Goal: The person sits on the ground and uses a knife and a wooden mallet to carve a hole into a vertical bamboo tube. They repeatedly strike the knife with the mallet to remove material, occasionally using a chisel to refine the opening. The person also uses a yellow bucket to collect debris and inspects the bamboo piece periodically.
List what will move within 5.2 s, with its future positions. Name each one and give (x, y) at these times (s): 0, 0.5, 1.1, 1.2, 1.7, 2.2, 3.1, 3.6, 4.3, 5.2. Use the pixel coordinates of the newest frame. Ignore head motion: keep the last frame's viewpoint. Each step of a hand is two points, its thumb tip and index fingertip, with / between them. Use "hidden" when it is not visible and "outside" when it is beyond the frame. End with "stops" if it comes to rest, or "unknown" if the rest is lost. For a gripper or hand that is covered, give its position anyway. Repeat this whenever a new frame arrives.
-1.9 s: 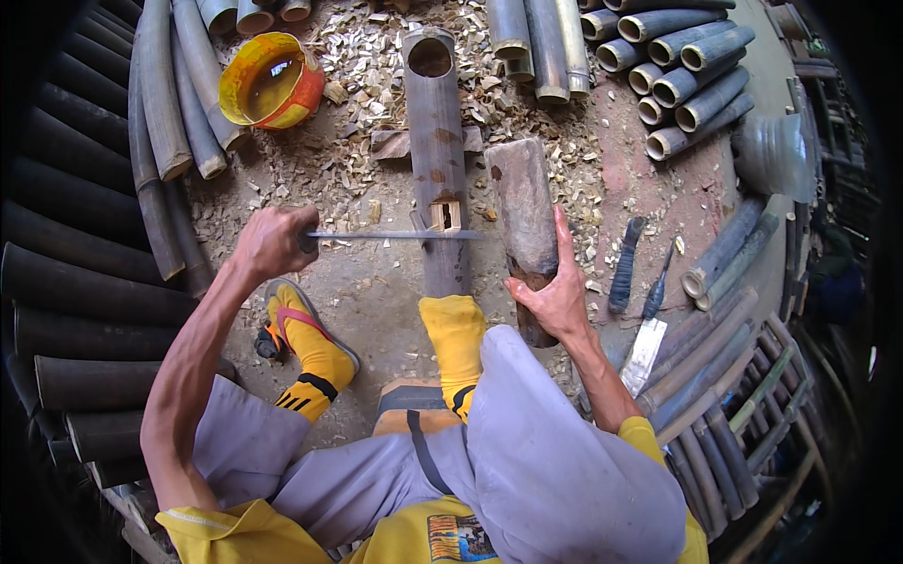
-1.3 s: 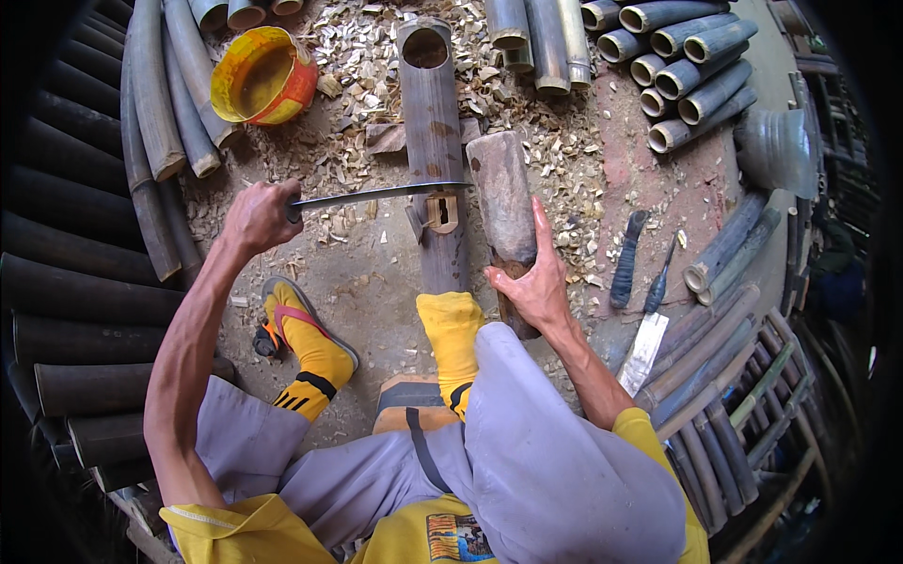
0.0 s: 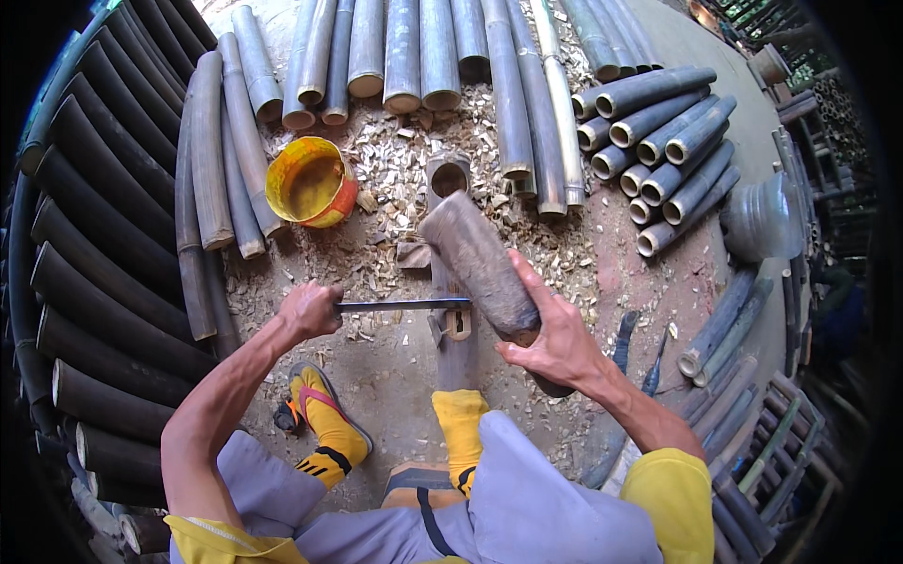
long straight-bladed knife: (399, 305) (399, 305) (396, 315) (396, 333) (353, 266) (393, 346) (395, 346) (392, 343) (394, 339) (395, 305)
wooden log mallet: (491, 282) (481, 266) (527, 300) (551, 317) (541, 365) (515, 366) (517, 368) (462, 449) (463, 441) (500, 298)
left hand: (331, 314)/(331, 307) (330, 317)/(331, 306) (328, 327)/(328, 314) (328, 339)/(327, 322) (312, 317)/(302, 310) (326, 341)/(328, 335) (326, 343)/(327, 332) (327, 330)/(327, 324) (331, 327)/(331, 320) (335, 327)/(332, 313)
right hand: (507, 342)/(520, 250) (501, 332)/(508, 236) (528, 348)/(556, 271) (537, 362)/(578, 295) (522, 413)/(562, 361) (512, 416)/(544, 365) (520, 417)/(544, 369) (508, 425)/(482, 395) (500, 398)/(478, 393) (521, 355)/(536, 293)

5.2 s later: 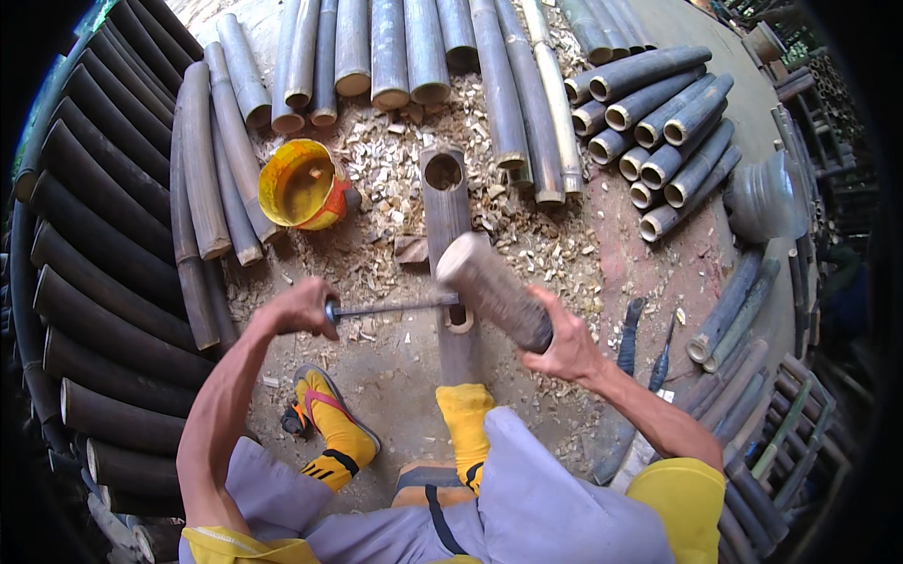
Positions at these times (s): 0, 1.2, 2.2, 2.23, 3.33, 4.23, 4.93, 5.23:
long straight-bladed knife: (392, 306) (391, 305) (396, 339) (395, 337) (387, 311) (388, 300) (390, 306) (381, 315)
wooden log mallet: (497, 293) (515, 333) (463, 377) (459, 388) (553, 295) (483, 280) (458, 267) (457, 285)
right hand: (522, 350)/(534, 287) (525, 382)/(542, 311) (504, 400)/(490, 359) (503, 403)/(486, 369) (542, 340)/(575, 283) (504, 335)/(511, 253) (496, 324)/(476, 243) (502, 340)/(489, 264)

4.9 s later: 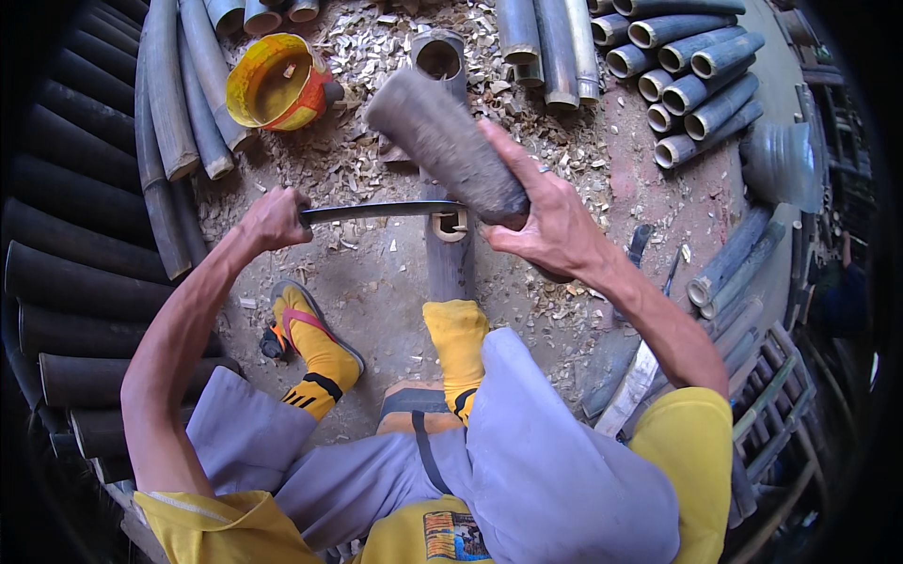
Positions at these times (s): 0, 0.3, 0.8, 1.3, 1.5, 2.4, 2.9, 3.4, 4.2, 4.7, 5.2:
long straight-bladed knife: (378, 209) (368, 218) (377, 256) (369, 243) (369, 239) (395, 194) (395, 204) (389, 207) (380, 232) (410, 202) (528, 162)
wooden log mallet: (460, 162) (456, 185) (545, 237) (452, 365) (432, 280) (572, 214) (585, 214) (526, 254) (460, 264) (496, 255) (506, 306)
left hand: (305, 233)/(306, 220) (311, 244)/(305, 232) (306, 259)/(308, 247) (298, 246)/(297, 238) (297, 239)/(297, 231) (323, 232)/(316, 218) (320, 231)/(314, 217) (311, 230)/(309, 221) (314, 226)/(319, 216) (358, 260)/(353, 246) (553, 285)/(536, 262)
right hand: (501, 232)/(484, 135) (505, 251)/(496, 162) (549, 291)/(575, 215) (502, 320)/(467, 344) (492, 300)/(431, 285) (565, 264)/(607, 186) (544, 278)/(592, 200) (533, 296)/(563, 219) (502, 294)/(480, 268) (504, 318)/(532, 254) (513, 329)/(549, 282)

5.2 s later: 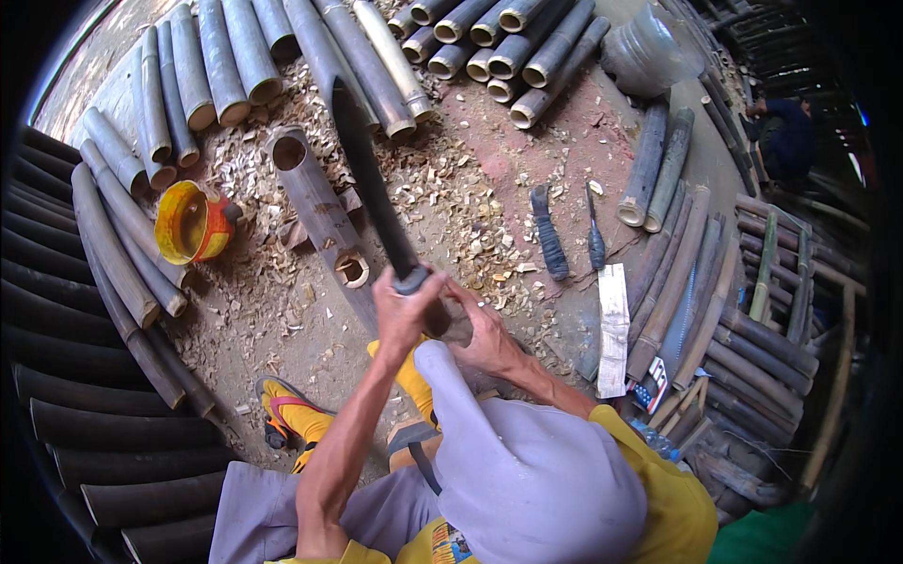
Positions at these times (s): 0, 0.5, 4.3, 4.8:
long straight-bladed knife: (375, 197) (577, 189) (567, 185) (567, 185)
wooden log mallet: (440, 321) (473, 341) stops
left hand: (446, 282)/(428, 271) (351, 269)/(329, 280) (394, 300)/(378, 306) (382, 299)/(373, 307)
right hand: (447, 336)/(457, 282) (571, 239)/(589, 228) unknown

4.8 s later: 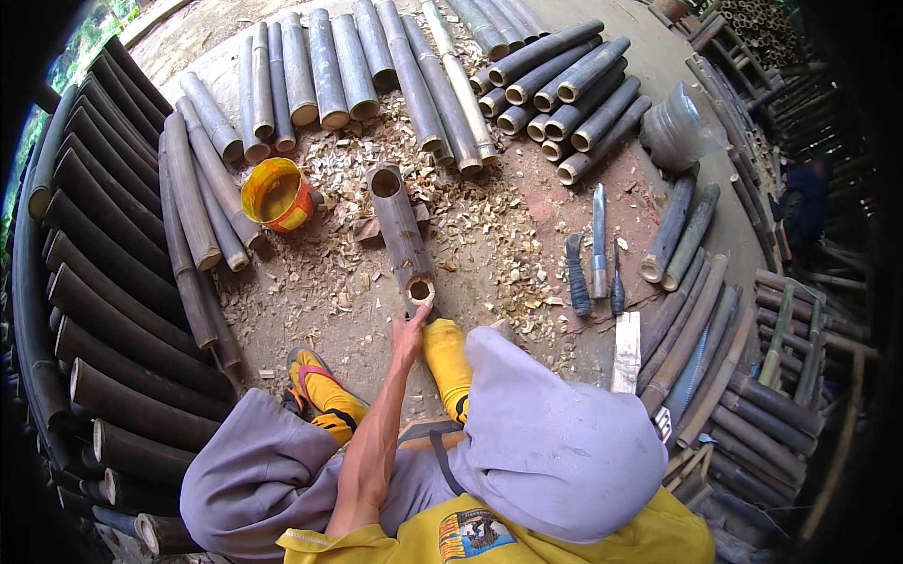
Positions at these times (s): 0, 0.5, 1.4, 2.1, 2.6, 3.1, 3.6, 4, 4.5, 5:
curved carving knife with dark wrapped handle: (577, 276) (577, 276) (579, 275) (543, 240) (541, 229) (546, 239) (546, 239) (538, 232) (419, 185) (278, 195)
small dark whetstone: (317, 197) (317, 197) (317, 197) (315, 199) (322, 188) (513, 278) (415, 298) (369, 304) (351, 302) (344, 304)
left hand: (427, 304)/(415, 315) (426, 308)/(412, 313) (373, 243)/(378, 222) (320, 215)/(309, 220) (316, 197)/(321, 202) (468, 308)/(465, 300) (430, 297)/(423, 309) (385, 297)/(378, 308) (369, 294)/(367, 304) (362, 298)/(359, 305)

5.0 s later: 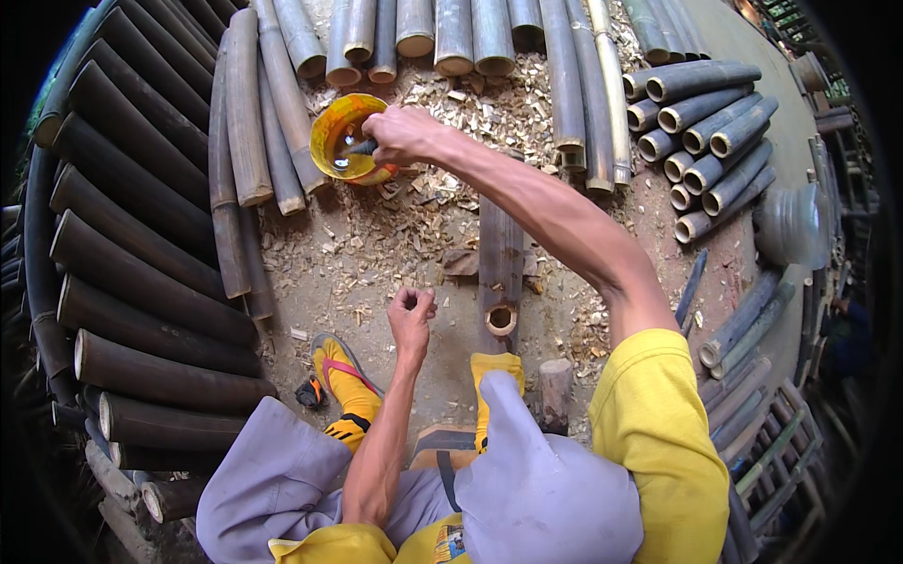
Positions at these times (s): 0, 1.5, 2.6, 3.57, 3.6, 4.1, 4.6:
curved carving knife with dark wrapped handle: (361, 147) (508, 373) (509, 367) (563, 294) (562, 296) (493, 335) (429, 316)
left hand: (430, 290)/(425, 297) (506, 357)/(511, 372) (505, 355)/(513, 372) (507, 310)/(534, 308) (507, 312)/(535, 308) (441, 365)/(432, 337) (388, 312)/(392, 300)
right hand: (381, 158)/(383, 143) (510, 404)/(510, 364) (509, 386)/(509, 364) (535, 316)/(532, 307) (535, 313)/(533, 306) (469, 363)/(458, 324) (416, 336)/(419, 307)

